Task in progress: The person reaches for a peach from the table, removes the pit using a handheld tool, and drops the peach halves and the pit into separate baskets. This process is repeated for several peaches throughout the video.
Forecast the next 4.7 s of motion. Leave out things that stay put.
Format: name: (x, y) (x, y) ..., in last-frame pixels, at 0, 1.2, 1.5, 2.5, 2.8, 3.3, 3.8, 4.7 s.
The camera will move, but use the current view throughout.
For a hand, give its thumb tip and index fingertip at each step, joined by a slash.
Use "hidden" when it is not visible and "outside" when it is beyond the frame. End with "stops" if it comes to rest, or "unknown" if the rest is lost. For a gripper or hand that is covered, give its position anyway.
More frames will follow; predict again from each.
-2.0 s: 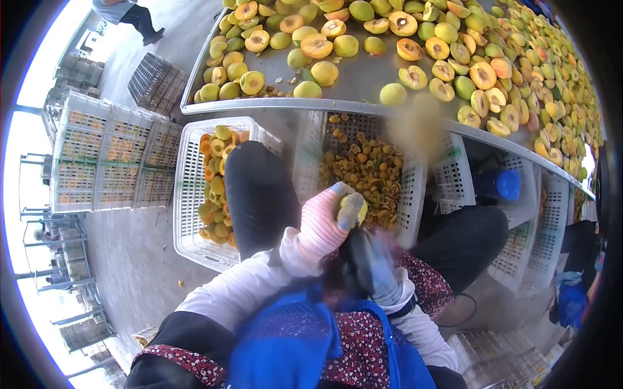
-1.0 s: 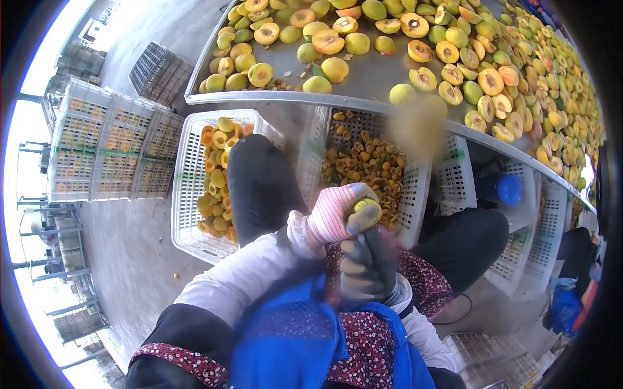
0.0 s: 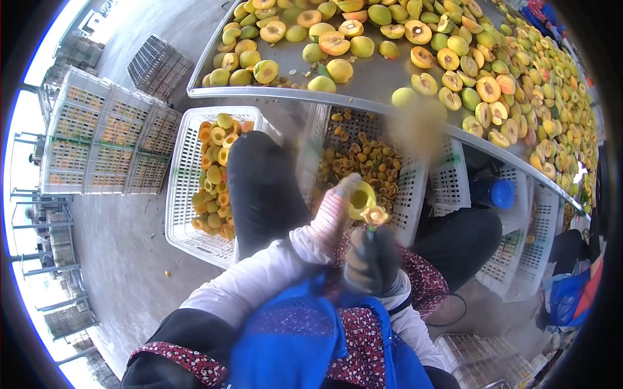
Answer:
metal pitting tool: (372, 224) (381, 182) (391, 170) (381, 170) (351, 201) (354, 212) (359, 220) (370, 185)
yellow peach half: (351, 29) (366, 43) (366, 55) (351, 201) (352, 193) (353, 202) (364, 204) hidden
round yellow peach half: (362, 47) (368, 68) (385, 83) (381, 91) stops
large orange-fleshed peach half: (334, 43) (342, 66) stops
left hand: (354, 176)/(363, 188) (368, 52)/(369, 37) (377, 65)/(367, 41) (360, 182)/(365, 183) (342, 176)/(352, 176) (349, 190)/(354, 188) (360, 187)/(369, 197) (328, 87)/(309, 77)
right hand: (383, 225)/(365, 247) (385, 192)/(370, 205) (392, 182)/(375, 198) (367, 196)/(366, 194) (355, 220)/(362, 213) (348, 236)/(356, 220) (369, 217)/(359, 241) (373, 203)/(359, 208)

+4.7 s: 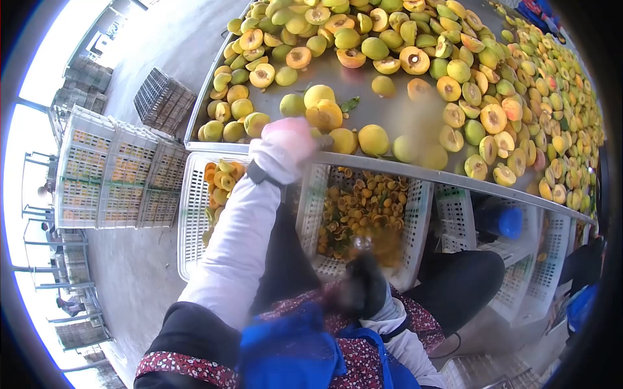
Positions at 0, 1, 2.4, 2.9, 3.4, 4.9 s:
metal pitting tool: (362, 245) (344, 259) (359, 280) (346, 292) (364, 255) (383, 259)
yellow-green peach half: (311, 138) (345, 251) (355, 272) (347, 269) (224, 185) hidden
golden peach half: (342, 141) (342, 141) (342, 141) (342, 141) (342, 141) (343, 265)
left hand: (317, 143)/(298, 132) (329, 240)/(349, 232) (359, 263)/(369, 266) (338, 245)/(361, 256) (241, 181)/(222, 170) (342, 263)/(353, 249)
right hand: (365, 262)/(350, 269) (343, 284)/(355, 265) (358, 288)/(337, 310) (361, 290)/(342, 316) (373, 261)/(354, 278) (358, 276)/(364, 267)

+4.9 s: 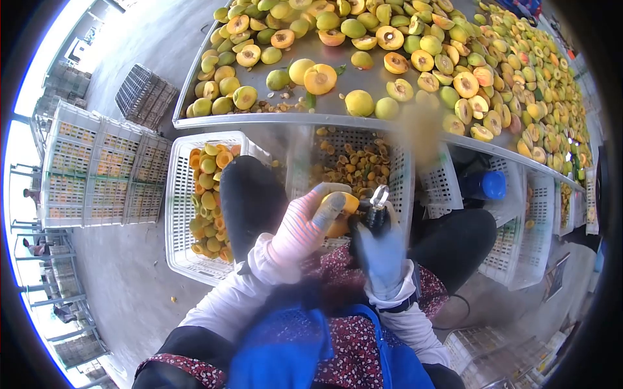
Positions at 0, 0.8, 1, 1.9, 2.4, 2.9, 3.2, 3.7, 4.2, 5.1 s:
metal pitting tool: (379, 198) (340, 234) (348, 235) (356, 205) (396, 187) (338, 205) (335, 212) (339, 219) (343, 230) (359, 191)
golden peach half: (340, 210) (335, 222) (345, 218) hidden hidden hidden hidden hidden hidden hidden
round yellow peach half: (359, 103) (359, 103) (359, 103) (359, 103) (366, 114) (328, 191) (323, 198) (327, 205) (337, 213) (258, 207)
left hand: (341, 199)/(348, 191) (331, 210)/(341, 204) (348, 212)/(352, 205) (298, 121)/(282, 106) (373, 131)/(359, 95) (321, 186)/(332, 171) (321, 192)/(324, 181) (323, 202)/(326, 189) (337, 206)/(344, 200) (253, 193)/(257, 184)
right hand: (356, 218)/(361, 210) (336, 257)/(341, 242) (345, 251)/(337, 257) (368, 211)/(353, 226) (396, 197)/(375, 212) (337, 227)/(342, 212) (332, 240)/(335, 221) (333, 249)/(337, 229) (331, 258)/(325, 252) (341, 212)/(347, 217)

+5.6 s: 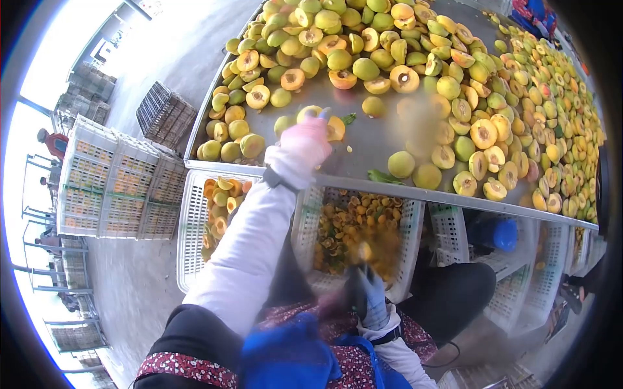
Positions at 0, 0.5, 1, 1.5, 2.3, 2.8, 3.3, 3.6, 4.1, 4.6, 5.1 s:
metal pitting tool: (363, 257) (362, 246) (329, 281) (331, 301) (329, 303) (336, 304) (335, 310) (339, 310) (370, 288) (398, 239) (441, 181)
large orange-fleshed peach half: (331, 128) (330, 237) (324, 272) (335, 276) (337, 277) (344, 281) (343, 287) (349, 286) (313, 277) hidden hidden
left hand: (331, 140)/(323, 114) (339, 242)/(336, 219) (322, 268)/(327, 259) (338, 280)/(341, 266) (341, 281)/(342, 271) (340, 276)/(346, 270) (335, 279)/(345, 276) (339, 277)/(347, 275) (304, 274)/(308, 262) (239, 210)/(226, 194) (488, 96)/(481, 73)
right hand: (356, 265)/(352, 274) (352, 266)/(344, 270) (322, 299)/(330, 292) (342, 296)/(326, 319) (342, 297)/(327, 320) (347, 297)/(334, 321) (345, 303)/(333, 328) (352, 305)/(337, 329) (377, 294)/(357, 313) (398, 249)/(378, 267) (435, 194)/(428, 197)

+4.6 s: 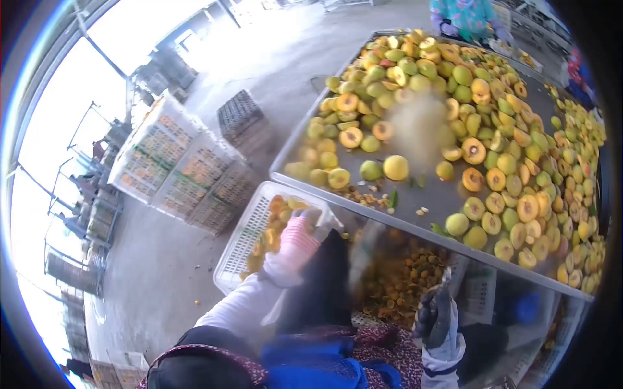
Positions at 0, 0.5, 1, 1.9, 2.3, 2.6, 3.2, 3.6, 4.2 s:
metal pitting tool: (447, 277) (486, 241) (487, 245) (469, 284) (413, 288) (380, 301) (376, 313) (374, 318) (371, 319)
large yellow-orange peach half: (528, 208) (528, 208) (528, 208) (429, 285) (386, 288) (382, 293) (383, 301) stops
left hand: (322, 227)/(315, 211) (535, 174)/(534, 153) (527, 153)/(518, 147) (427, 311)/(448, 263) (384, 277)/(394, 275) (374, 282)/(385, 281) (382, 296)/(384, 290) (384, 303)/(381, 297) (384, 299)/(387, 300)
right hand: (445, 285)/(426, 298) (480, 251)/(474, 253) (482, 255)/(477, 255) (449, 290)/(445, 280) (397, 303)/(406, 301) (375, 314)/(381, 313) (381, 317)/(359, 331) stops

